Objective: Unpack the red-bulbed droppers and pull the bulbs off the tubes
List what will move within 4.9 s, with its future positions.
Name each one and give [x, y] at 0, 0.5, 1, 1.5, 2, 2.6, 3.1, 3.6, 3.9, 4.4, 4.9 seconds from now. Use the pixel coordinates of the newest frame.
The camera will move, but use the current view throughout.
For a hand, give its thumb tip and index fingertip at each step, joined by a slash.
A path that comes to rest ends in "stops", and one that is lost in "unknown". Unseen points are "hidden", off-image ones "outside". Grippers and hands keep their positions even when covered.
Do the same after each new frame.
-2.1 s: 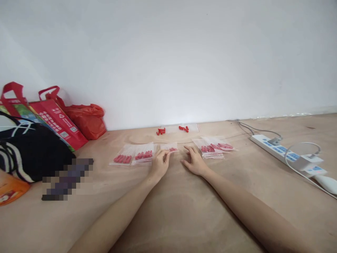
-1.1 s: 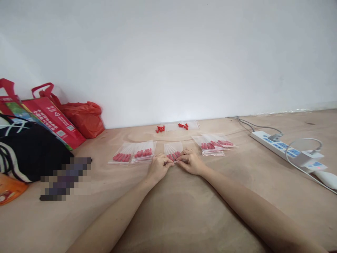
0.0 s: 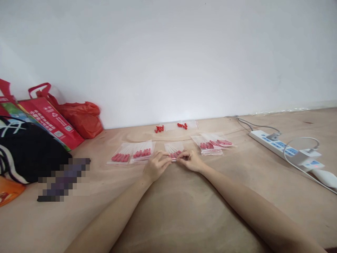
clear zip bag for droppers: [174, 152] [174, 152] [174, 152] [175, 151] [173, 152] [173, 156] [173, 158] stops
left hand: [171, 162]/[173, 160] [171, 161]/[173, 164] [171, 161]/[173, 162] [172, 161]/[174, 163] [175, 166]/[174, 168] [172, 165]/[175, 158] [172, 164]/[172, 158] [172, 164]/[172, 154] [172, 164]/[172, 156] stops
right hand: [177, 160]/[176, 161] [176, 160]/[175, 162] [173, 160]/[173, 162] [175, 159]/[175, 161] [176, 160]/[177, 160] [182, 157]/[182, 158] [179, 161]/[179, 157] [179, 162]/[178, 159] [179, 166]/[178, 159] [178, 166]/[179, 162] [185, 160]/[186, 155]

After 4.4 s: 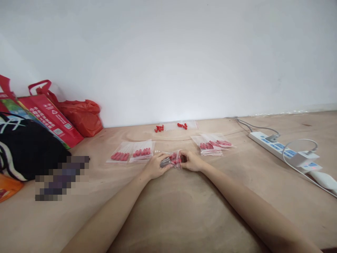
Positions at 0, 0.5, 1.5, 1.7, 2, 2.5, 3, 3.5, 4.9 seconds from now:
bunch of red-bulbed droppers: [179, 159] [185, 156] [187, 149] [187, 149] [187, 148] [185, 148] [185, 148] [185, 148] [183, 150]
bunch of red-bulbed droppers: hidden [172, 157] [169, 159] [169, 159] [169, 159] [171, 161] [174, 166] [184, 160] [188, 148]
left hand: [172, 165]/[173, 157] [171, 165]/[171, 157] [167, 169]/[167, 162] [167, 168]/[167, 161] [167, 168]/[167, 159] [168, 168]/[170, 160] [169, 170]/[171, 159] [168, 168]/[169, 159] [171, 170]/[172, 162]
right hand: [178, 166]/[178, 162] [185, 160]/[186, 155] [187, 154]/[187, 152] [185, 156]/[186, 152] [187, 152]/[189, 151] [178, 161]/[179, 159] [176, 170]/[177, 161] [184, 164]/[185, 163] [184, 157]/[181, 148]

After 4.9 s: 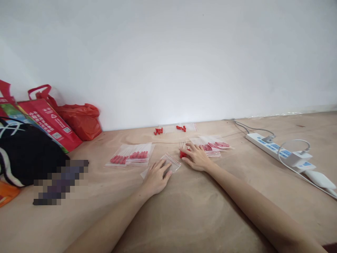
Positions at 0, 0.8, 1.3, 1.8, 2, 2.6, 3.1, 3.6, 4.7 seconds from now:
clear zip bag for droppers: [166, 165] [163, 170] [139, 164] [117, 156] [109, 157] [106, 163] stops
clear zip bag for droppers: [140, 153] [140, 153] [140, 153] [140, 153] [140, 153] [140, 150] [166, 153] [152, 152] [166, 154]
left hand: [170, 172]/[172, 164] [162, 165]/[161, 158] [142, 153]/[141, 149] [116, 155]/[113, 151] [125, 152]/[124, 148] [139, 151]/[142, 150] [161, 159]/[165, 158] [151, 153]/[154, 151] [166, 164]/[169, 164]
right hand: [184, 159]/[180, 150] [186, 155]/[190, 153] [195, 150]/[192, 149] [191, 152]/[188, 151] [192, 151]/[190, 151] [189, 152]/[187, 151] [188, 154]/[186, 153] [167, 165]/[167, 158] [178, 167]/[174, 162]

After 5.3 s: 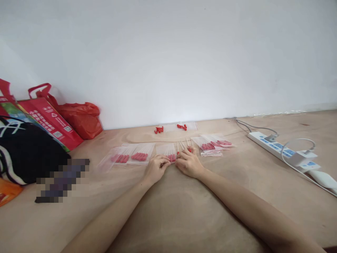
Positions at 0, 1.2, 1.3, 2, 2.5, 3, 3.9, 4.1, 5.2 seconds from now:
clear zip bag for droppers: [166, 154] [165, 153] [165, 154] [168, 160] [169, 162] [168, 162] [169, 164] stops
bunch of red-bulbed droppers: hidden hidden hidden hidden hidden [176, 162] [179, 162] [179, 162] [192, 161]
left hand: [170, 163]/[171, 165] [169, 161]/[171, 164] [166, 158]/[169, 162] [165, 170]/[170, 166] [165, 170]/[172, 166] stops
right hand: [177, 161]/[177, 163] [173, 162]/[172, 164] [171, 164]/[170, 167] [180, 164]/[178, 161] [176, 167]/[178, 161] [177, 166]/[179, 162] [178, 164]/[181, 161] [179, 165]/[181, 162] [193, 164]/[191, 160]

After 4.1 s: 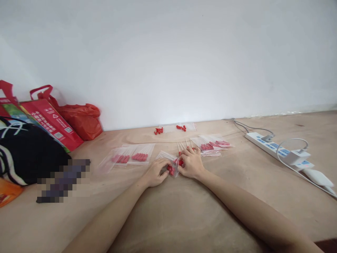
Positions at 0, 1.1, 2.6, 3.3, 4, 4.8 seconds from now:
bunch of red-bulbed droppers: [179, 162] [191, 161] [184, 151] stops
bunch of red-bulbed droppers: [170, 169] [170, 169] [170, 169] [180, 167] [205, 144] [190, 149]
left hand: [167, 172]/[173, 170] [166, 173]/[171, 169] [165, 171]/[171, 165] [165, 169]/[169, 158] [164, 165]/[170, 158] [160, 169]/[154, 159]
right hand: [179, 164]/[181, 162] [193, 163]/[191, 160] [178, 169]/[177, 169] [181, 172]/[180, 170] [209, 143]/[208, 142] [191, 150]/[188, 149]

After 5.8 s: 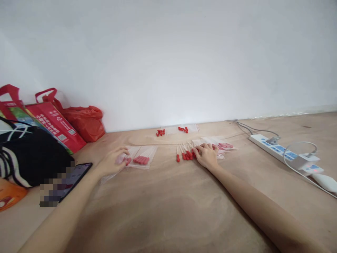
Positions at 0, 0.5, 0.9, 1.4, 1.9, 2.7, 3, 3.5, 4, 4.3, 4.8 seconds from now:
clear zip bag for droppers: [143, 157] [152, 154] [161, 157] [162, 157] [162, 157] [165, 163] [166, 168] stops
left hand: [125, 161]/[128, 155] [153, 162]/[155, 164] [167, 164]/[169, 167] [167, 166]/[168, 167] [168, 165]/[170, 166] [161, 160]/[165, 162] [162, 170]/[167, 162] [160, 175]/[168, 163] stops
right hand: [195, 149]/[195, 151] [195, 149]/[195, 151] [176, 164]/[173, 164] [176, 164]/[173, 164] [174, 163]/[172, 165] [174, 170]/[172, 172] [177, 167]/[172, 168] [172, 172]/[175, 167] [176, 173]/[177, 167] [176, 171]/[178, 168] [177, 171]/[180, 168]

